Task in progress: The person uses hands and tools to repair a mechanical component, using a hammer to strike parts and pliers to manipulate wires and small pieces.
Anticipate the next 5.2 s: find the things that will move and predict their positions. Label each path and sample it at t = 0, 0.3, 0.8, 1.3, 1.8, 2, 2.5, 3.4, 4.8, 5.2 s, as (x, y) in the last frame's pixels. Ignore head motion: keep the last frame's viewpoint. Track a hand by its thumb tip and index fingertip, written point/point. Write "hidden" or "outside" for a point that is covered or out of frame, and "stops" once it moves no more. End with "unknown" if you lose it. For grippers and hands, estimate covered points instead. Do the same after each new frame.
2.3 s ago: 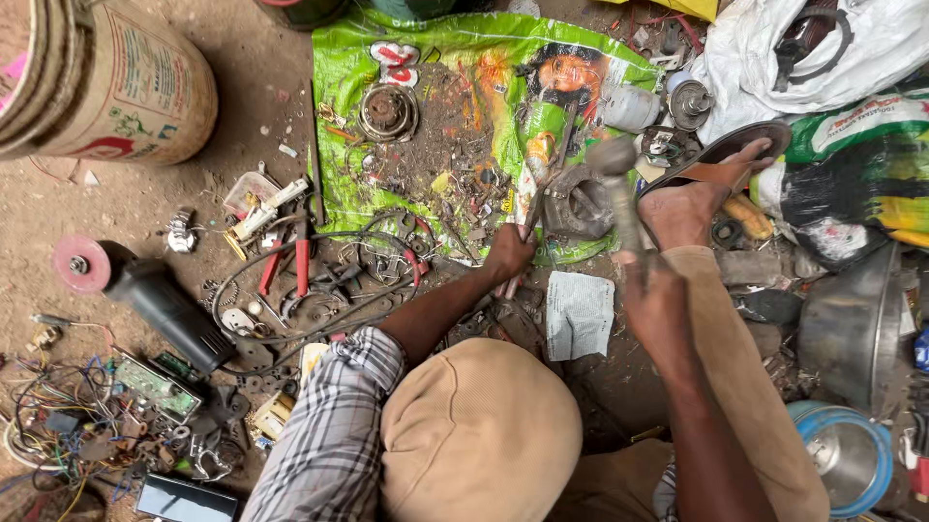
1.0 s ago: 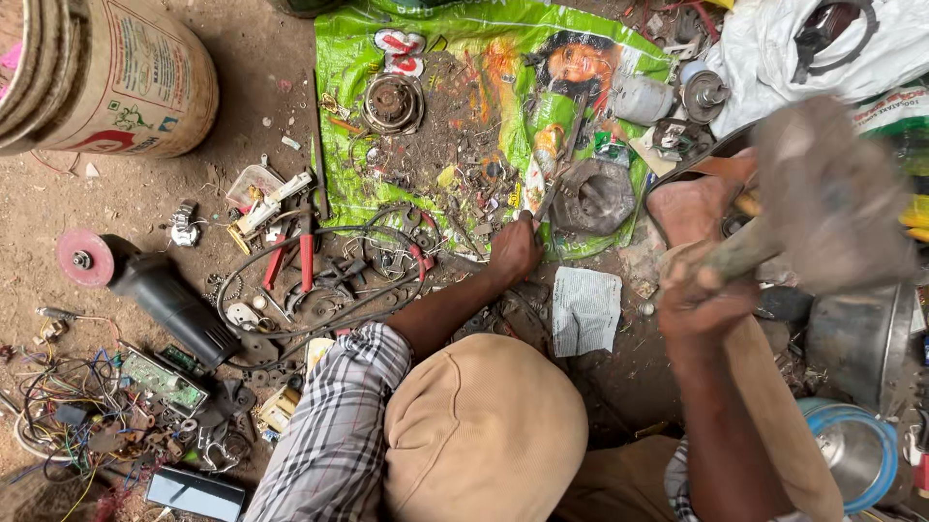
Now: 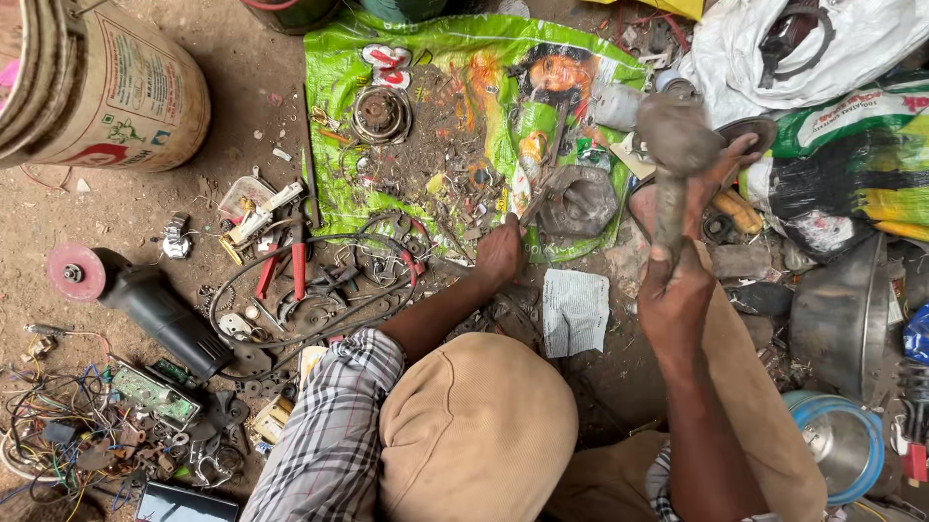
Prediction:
wooden-handled hammer: (672, 186) (578, 227) (583, 221) (592, 214) (610, 208) (597, 222) (585, 221) (622, 236) (578, 262) (578, 262)
pliers with pale pink handles: (523, 220) (524, 229) (523, 228) (523, 218) (519, 223) (521, 210) (521, 207) (517, 215) (466, 295) (462, 299)
left hand: (519, 246)/(512, 230) (519, 241)/(512, 230) (519, 252)/(509, 231) (513, 237)/(507, 226) (511, 235)/(506, 223) (513, 231)/(507, 219) (508, 234)/(506, 217) (500, 214)/(512, 199) (467, 317)/(466, 288) (459, 324)/(458, 287)
right hand: (646, 255)/(645, 260) (585, 262)/(596, 274) (588, 255)/(596, 269) (593, 261)/(599, 282) (609, 257)/(609, 276) (604, 255)/(603, 263) (603, 250)/(601, 267) (620, 275)/(623, 292) (511, 289)/(513, 268) (504, 292)/(508, 273)

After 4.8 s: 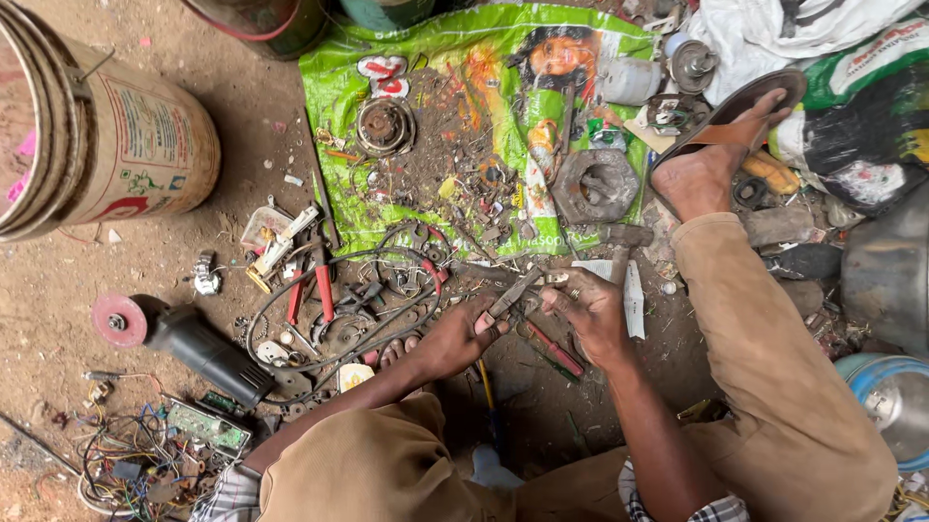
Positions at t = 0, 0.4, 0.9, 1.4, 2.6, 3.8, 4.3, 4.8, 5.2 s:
wooden-handled hammer: (620, 268) (620, 268) (620, 268) (620, 268) (686, 205) (622, 216) (620, 211) (644, 201) (624, 219)
pliers with pale pink handles: (501, 304) (497, 308) (497, 312) (508, 298) (547, 204) (547, 201) (548, 195) (555, 190) (557, 189)
left hand: (505, 328)/(499, 297) (497, 335)/(491, 295) (500, 338)/(494, 301) (517, 313)/(504, 291) (545, 223)/(538, 213) (541, 221)/(532, 206) (543, 213)/(533, 200) (540, 218)/(534, 204) (538, 218)/(535, 189)
right hand: (547, 295)/(546, 271) (540, 297)/(541, 276) (545, 302)/(543, 282) (582, 279)/(590, 259) (674, 254)/(686, 227) (626, 246)/(637, 208) (628, 239)/(637, 208) (650, 224)/(657, 194) (627, 240)/(637, 205)

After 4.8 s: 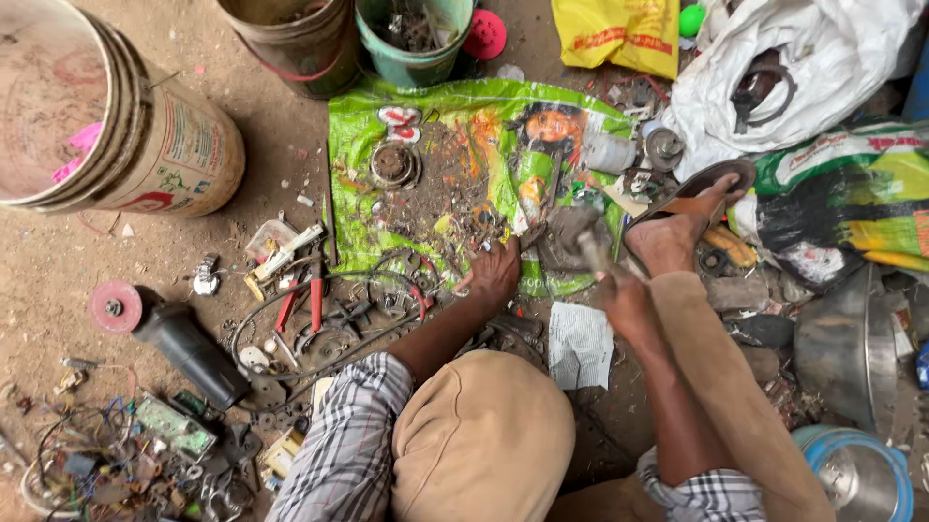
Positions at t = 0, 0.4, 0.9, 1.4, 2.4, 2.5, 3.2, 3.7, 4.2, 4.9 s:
wooden-handled hammer: (589, 249) (574, 264) (586, 256) (590, 266) (610, 300) (610, 307) (598, 254) (569, 269) (576, 265) (603, 246)
pliers with pale pink handles: (523, 244) (524, 242) (524, 238) (519, 251) (520, 234) (518, 239) (526, 230) (531, 230) stops
left hand: (508, 266)/(504, 254) (506, 266)/(505, 240) (509, 262)/(506, 251) (507, 257)/(502, 246) (512, 260)/(504, 243) (516, 264)/(504, 250) (519, 252)/(509, 247) (526, 252)/(515, 244) (524, 253)/(518, 239) (523, 242)/(518, 236)
right hand: (597, 273)/(603, 249) (578, 287)/(588, 259) (595, 284)/(602, 262) (598, 290)/(607, 266) (599, 320)/(603, 309) (599, 329)/(606, 323) (588, 282)/(614, 247) (570, 304)/(582, 280) (577, 299)/(590, 273) (591, 286)/(604, 261)

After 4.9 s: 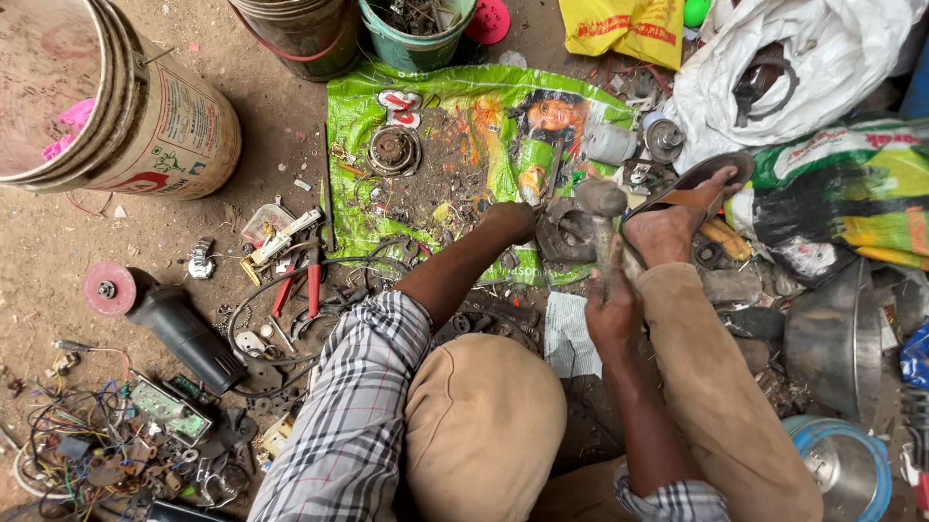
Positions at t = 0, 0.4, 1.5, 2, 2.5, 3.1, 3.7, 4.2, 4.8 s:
wooden-handled hammer: (604, 235) (607, 240) (571, 250) (579, 242) (605, 312) (567, 330) (558, 335) (547, 331) (547, 331)
pliers with pale pink handles: (534, 212) (533, 209) (521, 216) (527, 212) (512, 249) (349, 339) (366, 343) (383, 322) (396, 321)
red-handled cutting pliers: hidden hidden hidden hidden (509, 388) (509, 388) (509, 388) (487, 372) (481, 370)
small pale metal component: hidden hidden hidden hidden hidden hidden (397, 325) (428, 320) (441, 320)
left hand: (522, 231)/(518, 225) (521, 228)/(513, 224) (509, 242)/(503, 224) (511, 234)/(505, 225) (511, 271)/(509, 263) (362, 351)/(361, 352) (364, 365)/(360, 334) (374, 343)/(377, 313) (387, 340)/(387, 303)
right hand: (591, 275)/(605, 250) (599, 276)/(620, 241) (574, 286)/(586, 251) (577, 273)/(592, 246) (592, 334)/(611, 331) (508, 363)/(511, 356) (517, 374)/(529, 363) (520, 354)/(511, 351) (475, 376)/(477, 374)

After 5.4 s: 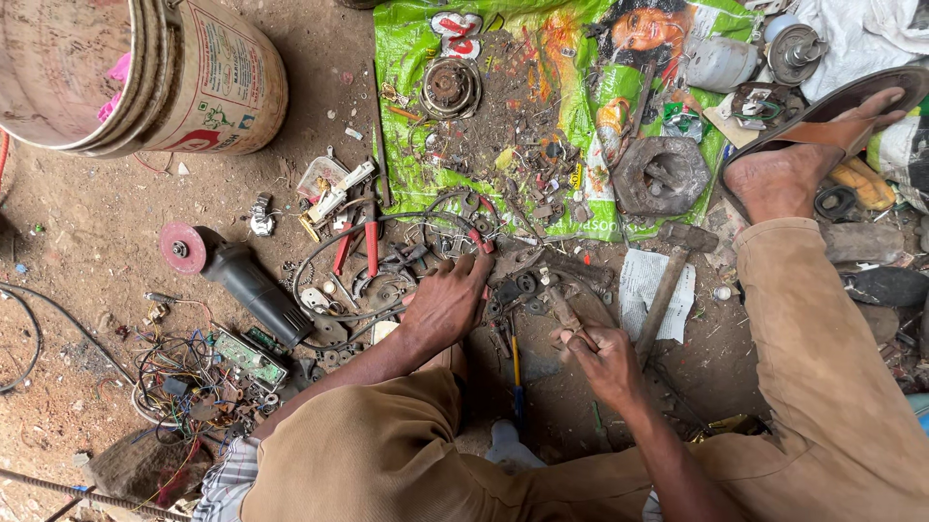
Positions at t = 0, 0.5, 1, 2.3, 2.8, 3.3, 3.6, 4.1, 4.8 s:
pliers with pale pink handles: (493, 273) (496, 273) (496, 276) (494, 291) (505, 300) (437, 268) (445, 267) (519, 364) (530, 349)
red-handled cutting pliers: (569, 319) (570, 317) (569, 318) (570, 329) (571, 308) (593, 337) stops
small pale metal component: (546, 276) (547, 277) (544, 280) (533, 288) (544, 300) (482, 203) hidden hidden hidden
left hand: (485, 294)/(482, 254) (480, 293)/(482, 255) (472, 296)/(481, 264) (480, 310)/(480, 280) (491, 326)/(492, 296) (433, 299)/(421, 263) (399, 336)/(391, 305) (480, 339)/(486, 313) (505, 331)/(518, 311)
right hand: (564, 338)/(556, 339) (562, 331)/(568, 325) (559, 327)/(581, 309) (563, 352)/(558, 336) (546, 301)/(538, 299) (477, 206)/(481, 203) (37, 15)/(81, 17) (543, 309)/(542, 296) (597, 173)/(592, 158)

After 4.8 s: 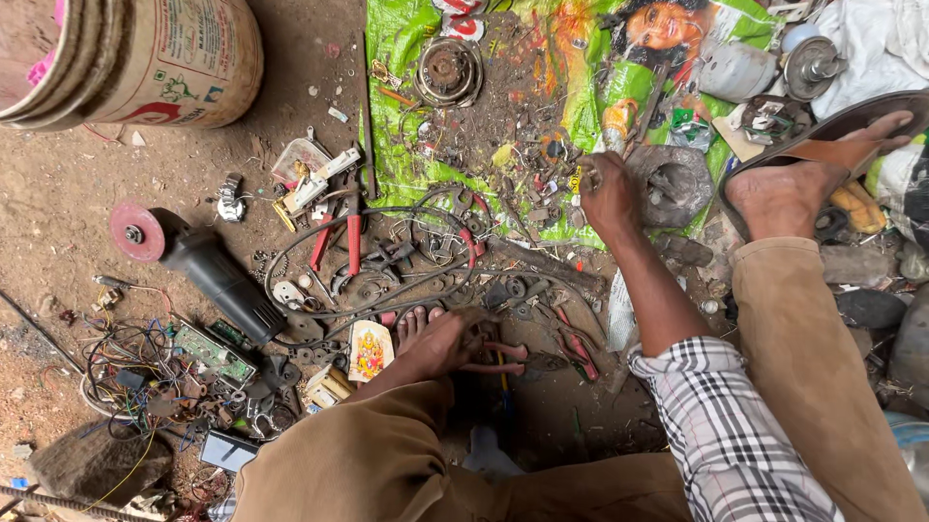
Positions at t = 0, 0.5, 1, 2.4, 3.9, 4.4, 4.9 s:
small brass contact piece: hidden hidden (588, 173) (589, 178) (572, 164) (594, 365) (662, 461)
left hand: (482, 344)/(496, 323) (475, 326)/(489, 305) (478, 331)/(484, 308) (480, 322)/(488, 303) unknown
right hand: (585, 179)/(581, 162) (581, 194)/(594, 171) (599, 186)/(596, 162) (573, 176)/(576, 169) (548, 163)/(560, 145) (583, 370)/(594, 354) (664, 474)/(686, 454)

